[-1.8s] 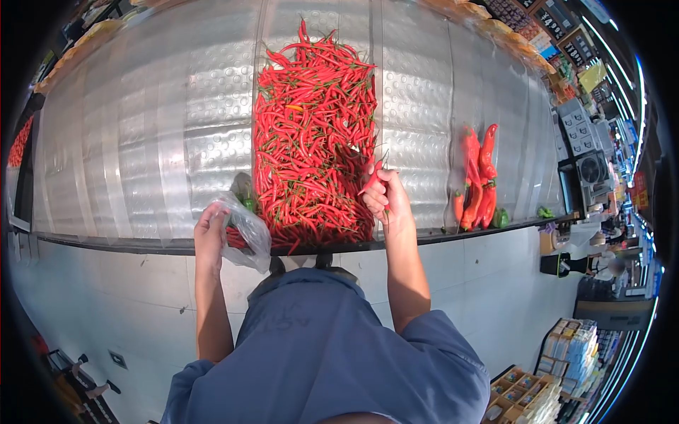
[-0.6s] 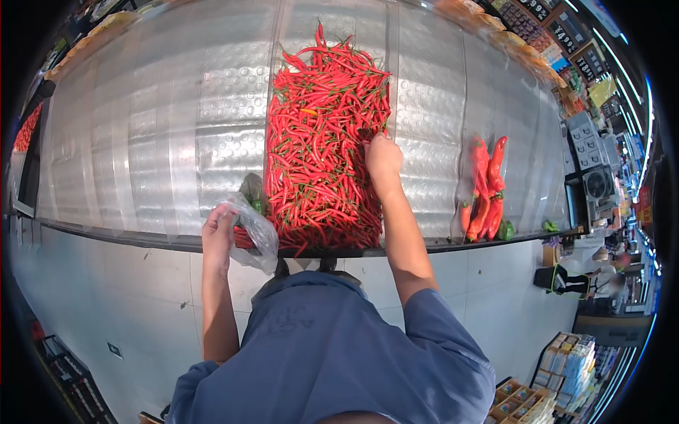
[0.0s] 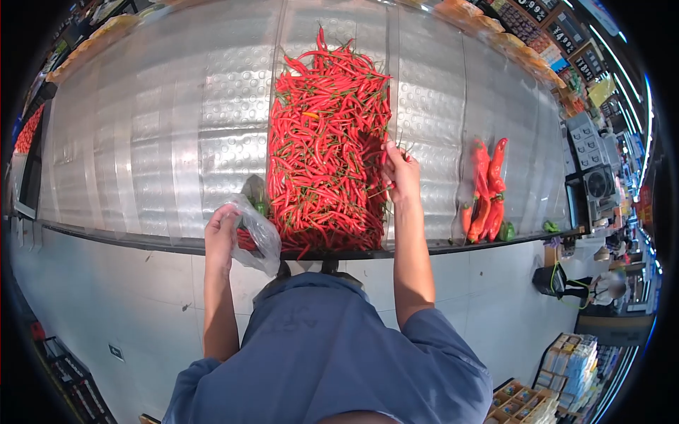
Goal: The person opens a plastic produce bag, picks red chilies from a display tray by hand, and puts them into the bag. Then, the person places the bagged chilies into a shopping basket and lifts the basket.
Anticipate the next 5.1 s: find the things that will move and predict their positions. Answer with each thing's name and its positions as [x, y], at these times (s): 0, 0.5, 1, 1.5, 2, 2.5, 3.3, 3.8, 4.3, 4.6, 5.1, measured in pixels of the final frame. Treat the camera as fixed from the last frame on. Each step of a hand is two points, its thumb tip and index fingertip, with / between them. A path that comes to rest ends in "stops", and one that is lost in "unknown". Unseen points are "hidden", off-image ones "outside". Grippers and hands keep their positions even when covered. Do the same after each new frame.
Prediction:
clear plastic produce bag: [256, 236] [258, 235] [256, 238] [258, 238] [256, 236] [259, 237] [254, 240] [255, 238] [241, 234] [235, 227] [227, 232]
handful of red chilies: [387, 161] [402, 185] [375, 149] [374, 145] [388, 166] [387, 185] [372, 136] [384, 178] [261, 238] [249, 244] [237, 232]
left hand: [232, 214]/[235, 207] [235, 214]/[238, 206] [233, 216]/[235, 208] [235, 216]/[237, 207] [232, 216]/[235, 210] [235, 213]/[237, 205] [228, 221]/[231, 213] [231, 218]/[234, 210] [224, 218]/[223, 205] [223, 238]/[227, 218] [205, 227]/[202, 206]
right hand: [395, 144]/[382, 151] [404, 164]/[400, 165] [368, 151]/[380, 153] [366, 152]/[377, 154] [395, 156]/[384, 160] [386, 171]/[378, 179] [367, 139]/[379, 144] [388, 164]/[377, 168] [245, 233]/[245, 234] [244, 237]/[246, 231] [253, 238]/[246, 230]

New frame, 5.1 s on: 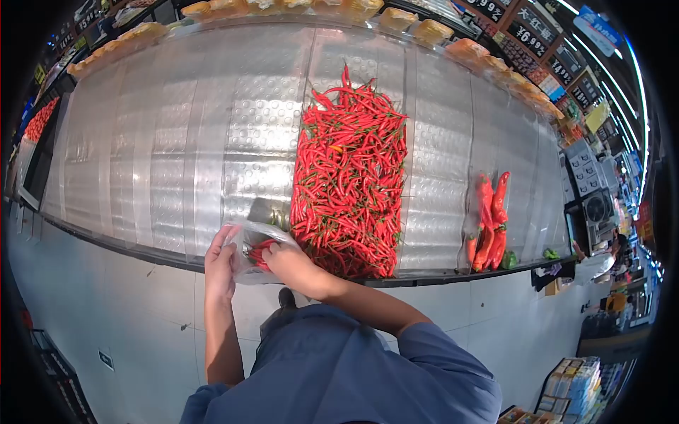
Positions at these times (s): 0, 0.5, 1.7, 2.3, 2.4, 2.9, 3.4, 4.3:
clear plastic produce bag: [255, 252] [267, 261] stops
handful of red chilies: hidden hidden [406, 146] [392, 133] [379, 129] [380, 131] [404, 136] [372, 126]
left hand: [233, 245]/[230, 225] [236, 248]/[231, 231] [248, 244]/[247, 231] [247, 248]/[245, 233] [247, 249]/[245, 235] [245, 251]/[243, 236] [250, 247]/[248, 233] [245, 250]/[242, 236]
right hand: [276, 260]/[270, 253] [393, 131]/[384, 124] [414, 143]/[406, 138] [385, 131]/[382, 125] [377, 132]/[374, 122] [373, 131]/[372, 123] [408, 131]/[399, 124] [370, 126]/[368, 122]

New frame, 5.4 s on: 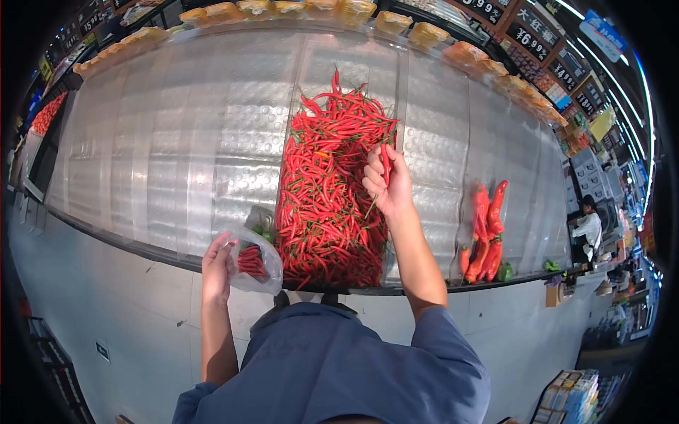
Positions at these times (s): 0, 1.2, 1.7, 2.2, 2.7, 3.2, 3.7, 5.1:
handful of red chilies: [385, 167] [354, 132] [366, 135] [377, 180] [368, 182] [379, 157] [351, 141] [379, 180]
right hand: [390, 147]/[381, 154] [350, 138]/[356, 129] [364, 138]/[369, 132] [381, 167]/[374, 176] [377, 176]/[366, 166] [366, 152]/[359, 151] [357, 148]/[352, 144] [373, 170]/[367, 170]

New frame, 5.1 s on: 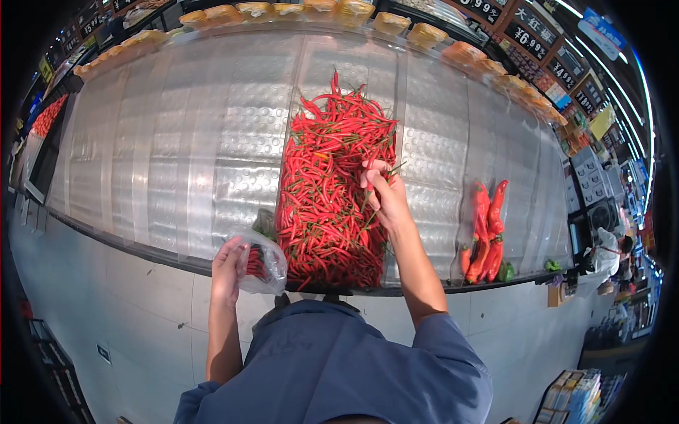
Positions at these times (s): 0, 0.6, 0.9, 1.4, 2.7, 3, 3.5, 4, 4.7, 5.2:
clear plastic produce bag: [261, 264] [257, 262] [255, 263] [249, 266] [231, 256] [217, 263] [206, 253] [181, 246] [264, 334] outside
handful of red chilies: [378, 180] [371, 183] [353, 141] [337, 130] [237, 265] [230, 266] hidden hidden hidden hidden
left hand: [239, 248]/[241, 239] [235, 249]/[238, 239] [233, 250]/[237, 240] [228, 257]/[231, 247] [221, 265]/[215, 244] [204, 266]/[200, 244] [176, 237]/[184, 237] [135, 261]/[132, 205] [266, 334]/[283, 319] [301, 420]/[286, 411]
right hand: [372, 170]/[366, 171] [368, 165]/[364, 162] [349, 143]/[348, 132] [335, 139]/[336, 130] [229, 266]/[230, 259] [236, 274]/[231, 257] [246, 255]/[233, 234] [205, 235]/[203, 235] [286, 266]/[275, 254] [306, 414]/[286, 406]

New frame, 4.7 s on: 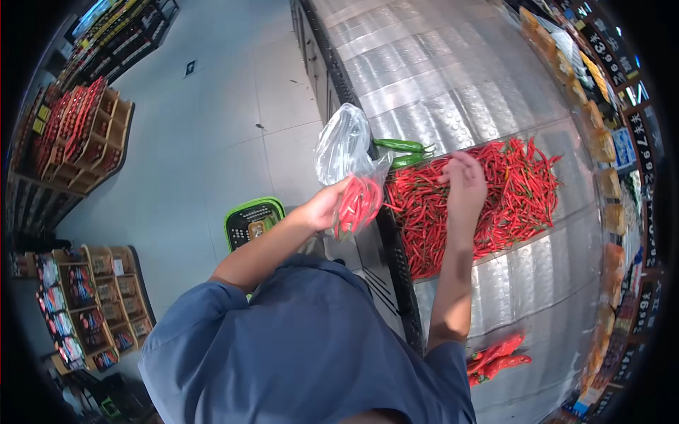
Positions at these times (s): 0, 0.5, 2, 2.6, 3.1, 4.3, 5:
clear plastic produce bag: [350, 175] [242, 204] [249, 336] [253, 363] [195, 345] [255, 265] [249, 259]
left hand: [352, 176]/[372, 189] [266, 238]/[269, 221] [225, 346]/[254, 338] [217, 347]/[238, 345] [163, 329]/[182, 329] [257, 271]/[253, 270] [249, 267]/[246, 263]
right hand: [451, 162]/[451, 151] [273, 243]/[275, 219] [305, 354]/[308, 323] [238, 359]/[236, 350] [196, 346]/[195, 331] [255, 259]/[257, 253] [257, 258]/[255, 254]

